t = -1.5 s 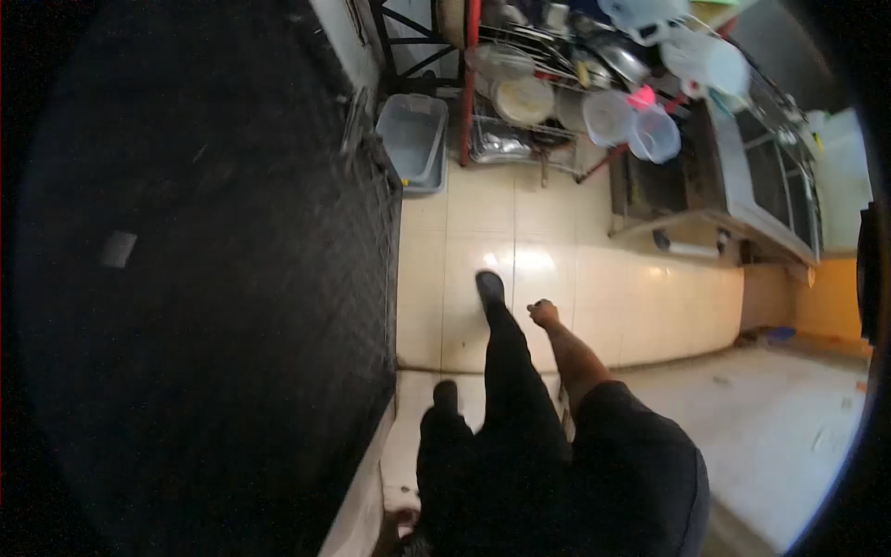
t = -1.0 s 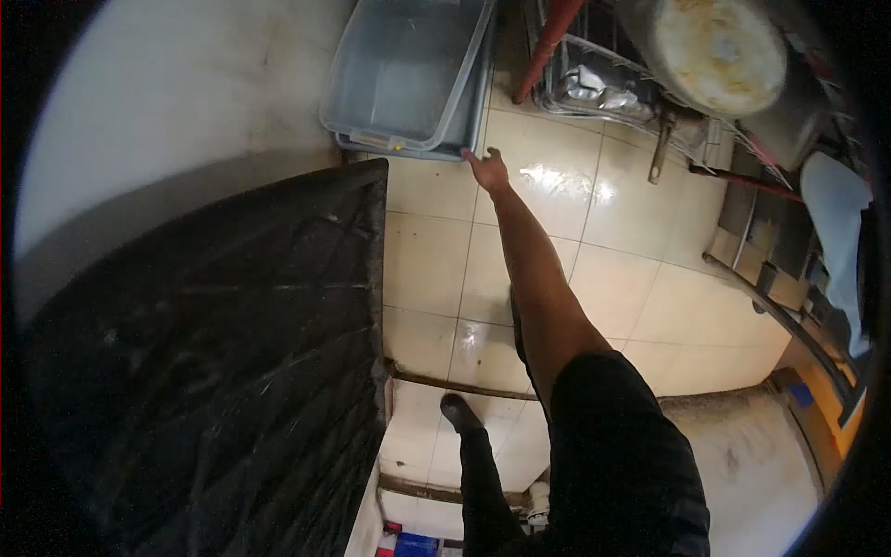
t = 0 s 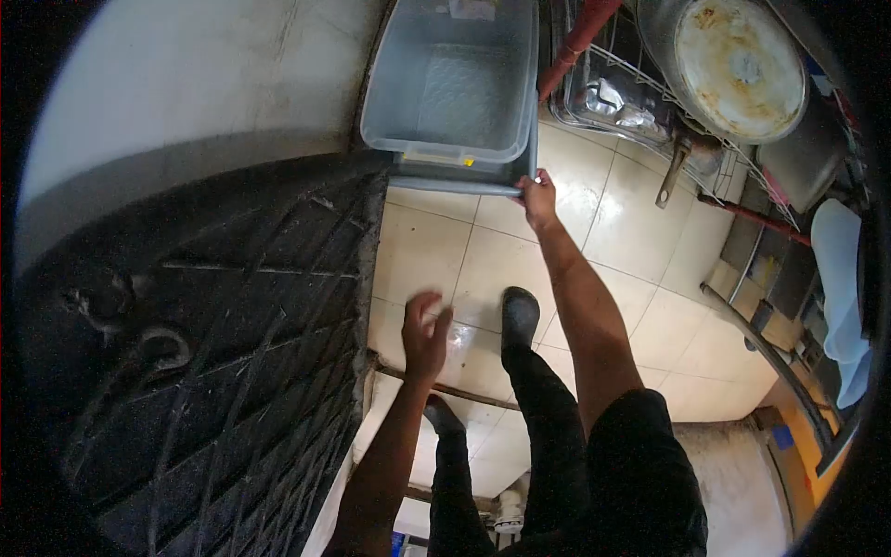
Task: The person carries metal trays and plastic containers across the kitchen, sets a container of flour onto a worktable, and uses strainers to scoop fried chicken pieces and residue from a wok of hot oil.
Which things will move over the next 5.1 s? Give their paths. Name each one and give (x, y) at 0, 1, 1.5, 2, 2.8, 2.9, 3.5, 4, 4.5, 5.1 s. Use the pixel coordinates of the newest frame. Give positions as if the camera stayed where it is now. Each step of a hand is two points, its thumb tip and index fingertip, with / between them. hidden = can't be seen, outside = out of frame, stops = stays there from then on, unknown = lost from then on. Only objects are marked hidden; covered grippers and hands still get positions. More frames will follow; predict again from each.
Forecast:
clear plastic box nested in grey tub: (452, 89) (550, 312) hidden outside outside outside outside outside outside outside
left hand: (447, 311)/(434, 296) (464, 321)/(452, 308) (435, 541)/(439, 515) outside outside outside outside outside outside outside
right hand: (522, 179)/(526, 175) (587, 312)/(593, 305) outside outside outside outside outside outside outside outside

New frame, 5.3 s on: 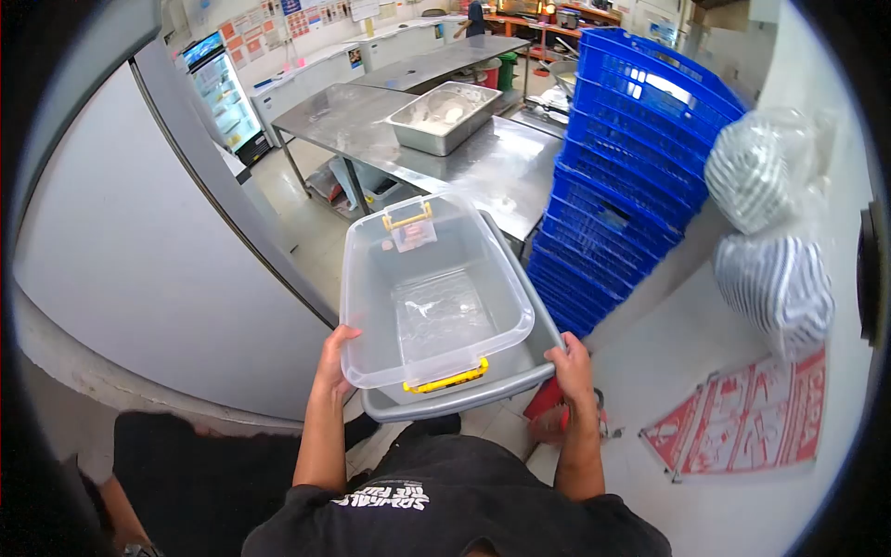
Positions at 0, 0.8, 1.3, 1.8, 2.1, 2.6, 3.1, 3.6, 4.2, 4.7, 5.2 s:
clear plastic box nested in grey tub: (443, 304) (369, 185) (314, 159) (292, 140) (291, 129) (266, 118) (229, 140) (207, 161) (194, 171) stops
left hand: (356, 331)/(371, 316) (303, 172)/(313, 172) (275, 136)/(280, 140) (254, 125)/(258, 129) (253, 116)/(259, 117) (239, 104)/(242, 105) (208, 128)/(212, 130) (195, 147)/(195, 151) (181, 168)/(182, 169) (183, 164)/(181, 166) (214, 118)/(214, 119)
right hand: (550, 352)/(550, 346) (420, 152)/(423, 151) (358, 116)/(361, 118) (313, 105)/(315, 107) (306, 101)/(308, 102) (281, 91)/(283, 93) (244, 109)/(249, 111) (223, 130)/(225, 133) (209, 138)/(211, 141) (230, 134)/(231, 137) (281, 112)/(282, 115)

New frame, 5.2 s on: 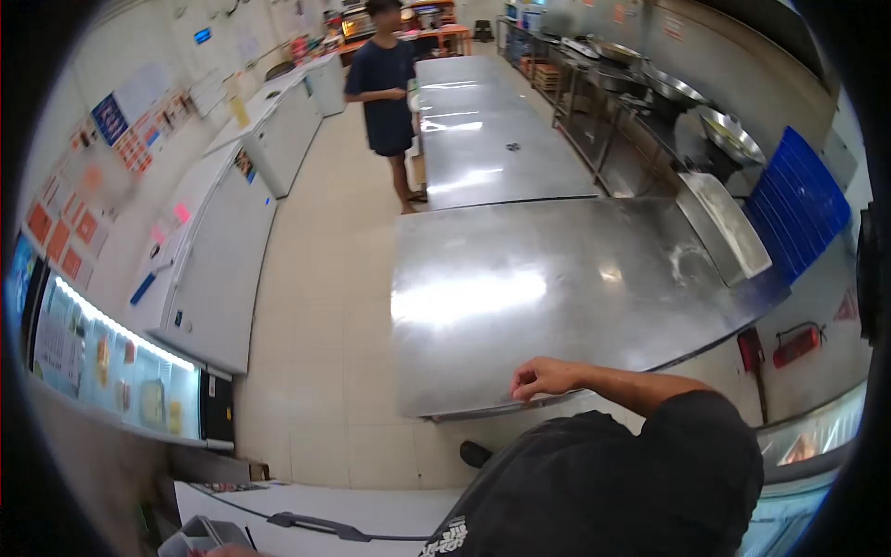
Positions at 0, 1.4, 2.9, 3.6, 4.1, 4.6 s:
metal tray of flour with sieve: (724, 227) (737, 224) (720, 332) outside outside outside
left hand: (188, 536)/(187, 531) (741, 244)/(729, 251) (739, 389)/(726, 405) outside outside outside
right hand: (536, 386)/(534, 386) (769, 247)/(771, 245) (741, 286)/(728, 274) (414, 554)/(388, 525) outside outside

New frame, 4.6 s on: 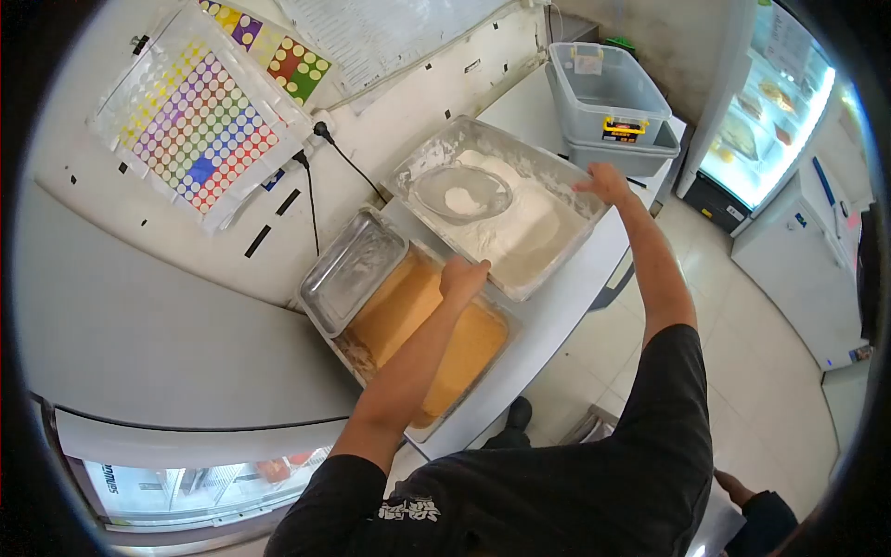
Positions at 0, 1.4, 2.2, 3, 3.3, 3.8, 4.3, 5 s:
metal tray of flour with sieve: (494, 205) (502, 211) (472, 363) hidden hidden hidden hidden hidden
left hand: (486, 265)/(471, 273) (495, 293)/(485, 295) (547, 489)/(543, 484) (591, 426)/(586, 423) (672, 381)/(668, 382) (704, 298)/(699, 292) (785, 295)/(782, 292) (802, 288)/(800, 287)
right hand: (576, 189)/(593, 178) (560, 185)/(578, 172) outside outside outside (761, 411)/(755, 417) (751, 409)/(748, 415) (816, 430)/(812, 436)

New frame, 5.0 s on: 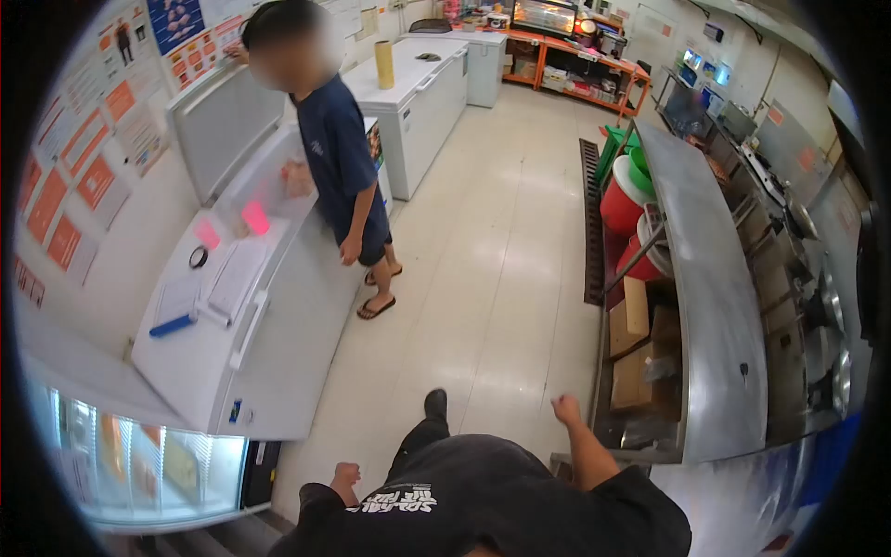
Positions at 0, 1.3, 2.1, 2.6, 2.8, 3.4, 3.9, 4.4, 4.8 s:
left hand: (360, 473)/(360, 476) (465, 169)/(463, 174) (535, 94)/(532, 95) (577, 77)/(576, 77) (607, 78)/(607, 79) (649, 104)/(648, 102) (699, 132)/(698, 130) (714, 159)/(713, 158) (744, 174)/(742, 175)
right hand: (551, 402)/(558, 404) (578, 166)/(581, 170) (608, 101)/(609, 105) (610, 117)/(609, 119) (609, 117)/(606, 118) (664, 118)/(663, 120) (645, 122)/(643, 122) (707, 145)/(705, 147) (740, 155)/(740, 158)

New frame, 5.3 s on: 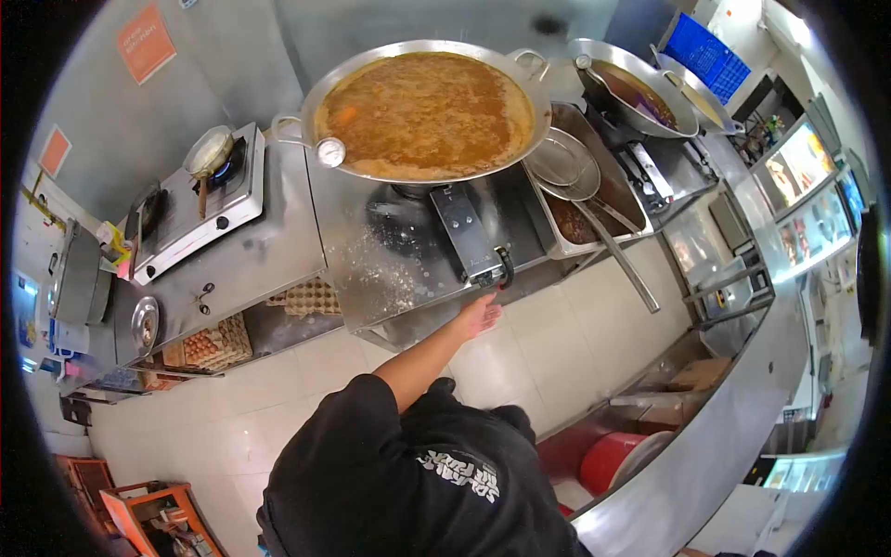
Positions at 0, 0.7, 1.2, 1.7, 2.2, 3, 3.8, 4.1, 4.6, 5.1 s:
small mesh strainer with wire handle: (557, 159) (557, 159) (557, 159) (557, 159) (562, 160) (535, 33) (523, 102) (520, 128) (471, 126) (423, 138)
left hand: (492, 293)/(497, 300) (510, 270)/(508, 278) (511, 269)/(508, 277) (503, 276)/(504, 278) (494, 279)/(497, 285) (487, 305)/(492, 310) (428, 388)/(425, 392) (427, 338)/(429, 342) (421, 414)/(418, 422) (422, 375)/(419, 375)
right hand: (535, 468)/(536, 472) (640, 299)/(637, 301) (617, 379)/(616, 386) (662, 213)/(661, 208) (628, 211)/(624, 207) (648, 88)/(640, 79) (623, 71)/(624, 72) (634, 97)/(636, 101) (619, 133)/(607, 130) (573, 154)/(564, 159)

